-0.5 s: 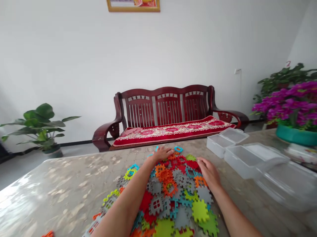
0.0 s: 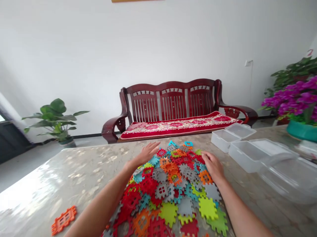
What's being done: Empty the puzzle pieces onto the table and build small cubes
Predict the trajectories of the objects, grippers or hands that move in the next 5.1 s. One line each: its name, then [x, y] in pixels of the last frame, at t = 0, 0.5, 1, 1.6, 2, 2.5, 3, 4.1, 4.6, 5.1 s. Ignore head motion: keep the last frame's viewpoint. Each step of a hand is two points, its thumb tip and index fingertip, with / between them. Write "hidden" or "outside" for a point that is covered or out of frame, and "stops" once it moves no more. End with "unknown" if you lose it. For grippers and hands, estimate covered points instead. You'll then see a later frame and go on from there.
pile of colorful puzzle pieces: [171, 190] [167, 194] [172, 195] [175, 195] [172, 193] [168, 185] [169, 186] [172, 193] [172, 194] [173, 191]
orange window puzzle piece: [64, 220] [82, 218] [116, 188] [126, 181] stops
left hand: [157, 148]/[159, 143] [98, 182]/[98, 176] [140, 164]/[143, 160] [149, 159]/[152, 156] [151, 156]/[154, 150] [143, 158]/[144, 152] [149, 159]/[150, 153] [146, 158]/[144, 150] [142, 153]/[147, 149] [152, 160]/[154, 152]
right hand: [203, 154]/[200, 153] [202, 155]/[200, 154] [201, 156]/[199, 155] [195, 154]/[191, 154] [184, 150]/[181, 152] [166, 141]/[172, 136] [166, 150]/[165, 145] [152, 159]/[154, 160] [173, 140]/[173, 137] [179, 151]/[177, 149]

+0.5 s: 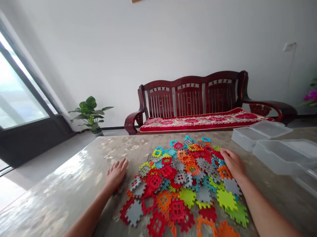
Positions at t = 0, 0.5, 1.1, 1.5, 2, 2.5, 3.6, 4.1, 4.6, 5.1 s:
pile of colorful puzzle pieces: [183, 183] [188, 184] [191, 185] [189, 182] [184, 175] [185, 177] [188, 183] [188, 183] [189, 181] [188, 187]
orange window puzzle piece: [116, 189] [140, 170] [148, 166] stops
left hand: [126, 163]/[125, 160] [159, 153]/[161, 151] [167, 150]/[169, 148] [170, 147]/[172, 142] [162, 148]/[162, 144] [167, 150]/[168, 145] [164, 149]/[162, 142] [161, 144]/[165, 141] [171, 151]/[171, 144] [169, 149]/[172, 147]
right hand: [221, 151]/[219, 150] [219, 152]/[217, 151] [213, 149]/[208, 150] [202, 144]/[198, 146] [183, 136]/[189, 131] [182, 144]/[181, 139] [170, 150]/[172, 152] [189, 134]/[190, 132] [195, 145]/[194, 144] [187, 148]/[183, 146]

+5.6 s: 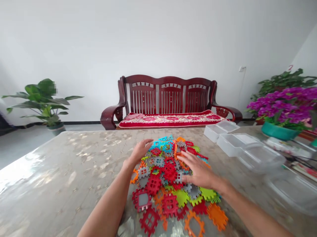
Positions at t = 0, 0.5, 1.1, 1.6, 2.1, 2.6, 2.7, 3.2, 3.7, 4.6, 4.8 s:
pile of colorful puzzle pieces: [173, 179] [172, 177] [171, 176] [170, 169] [171, 172] [172, 170] [171, 169] [169, 168] [166, 164] [166, 159] [164, 157]
orange triangle puzzle piece: [163, 221] [163, 221] [163, 221] [163, 221] [163, 221] hidden hidden hidden [169, 209] [162, 200] [162, 200]
orange square frame puzzle piece: [195, 224] [195, 224] [195, 224] [195, 224] [195, 224] [195, 222] [197, 212] [186, 204] [178, 197] [172, 190] [172, 190]
left hand: [152, 144]/[154, 141] [164, 181]/[166, 164] [163, 236]/[170, 196] [162, 200]/[168, 191] [159, 159]/[161, 155] outside/[204, 195] [204, 234]/[204, 190] [200, 204]/[196, 177] [190, 185]/[187, 173] [154, 200]/[160, 179] [152, 196]/[158, 175]
right hand: [181, 180]/[178, 156] [174, 181]/[171, 167] outside/[172, 194] [173, 191]/[169, 186] [177, 153]/[175, 146] [201, 159]/[204, 152] [200, 159]/[203, 153] [196, 156]/[198, 154] [191, 150]/[189, 150] [183, 188]/[180, 165] [181, 185]/[178, 163]

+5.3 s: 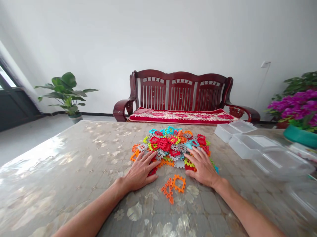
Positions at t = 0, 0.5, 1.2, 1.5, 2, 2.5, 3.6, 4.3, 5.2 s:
orange triangle puzzle piece: [168, 191] [165, 192] [163, 175] [168, 148] hidden hidden hidden hidden hidden
orange square frame puzzle piece: [179, 184] [174, 187] [170, 175] [171, 149] stops
left hand: [156, 176]/[162, 162] [155, 170]/[158, 163] [146, 157]/[148, 161] [140, 153]/[144, 157] [141, 138]/[141, 133] [136, 143]/[138, 142] [138, 143]/[140, 143] stops
right hand: [185, 173]/[184, 155] [168, 201]/[166, 184] [170, 176]/[172, 175] [173, 152]/[175, 154] [193, 139]/[195, 135] [197, 155]/[201, 142] [196, 155]/[197, 150] [202, 147]/[204, 144] [193, 131]/[195, 129]

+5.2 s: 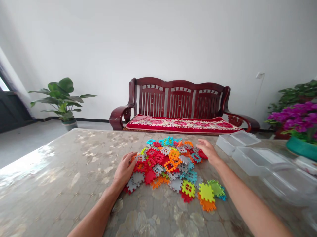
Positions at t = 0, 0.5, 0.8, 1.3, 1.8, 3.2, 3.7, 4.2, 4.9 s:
solid orange square puzzle piece: [208, 203] [208, 203] [208, 203] [208, 203] [208, 203] [192, 166] [168, 157] stops
left hand: [136, 159]/[137, 154] [136, 160]/[137, 155] [136, 160]/[138, 155] [136, 160]/[138, 155] [136, 160]/[139, 153] [141, 162]/[143, 155] [154, 154]/[150, 142] [143, 198]/[145, 170] [140, 182]/[146, 173]
right hand: [195, 144]/[196, 140] [197, 155]/[197, 147] [196, 153]/[196, 149] [184, 146]/[185, 143] [190, 157]/[188, 147] [195, 161]/[197, 159] [179, 145]/[179, 142] [193, 199]/[194, 165] [193, 185]/[194, 163]

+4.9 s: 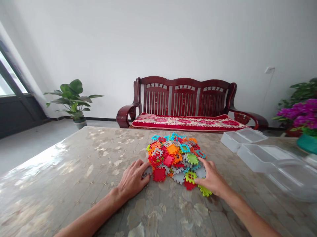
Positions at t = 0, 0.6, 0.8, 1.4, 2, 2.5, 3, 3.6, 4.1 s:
solid lime square puzzle piece: [205, 190] [205, 190] [205, 190] [205, 190] [205, 190] [205, 190] [202, 185] [201, 166] [201, 167]
left hand: [146, 174]/[152, 166] [162, 151]/[164, 146] [170, 147]/[169, 141] [163, 181]/[163, 172] [159, 172]/[162, 171] [158, 148]/[157, 140] [137, 176]/[139, 164] [142, 173]/[145, 169] [153, 182]/[158, 177]
right hand: [197, 178]/[198, 159] [195, 156]/[194, 153] [185, 148]/[185, 143] [188, 189]/[191, 178] [197, 172]/[193, 171] [187, 146]/[185, 146] [204, 193]/[204, 184] [198, 171]/[196, 158] [198, 167]/[197, 159]

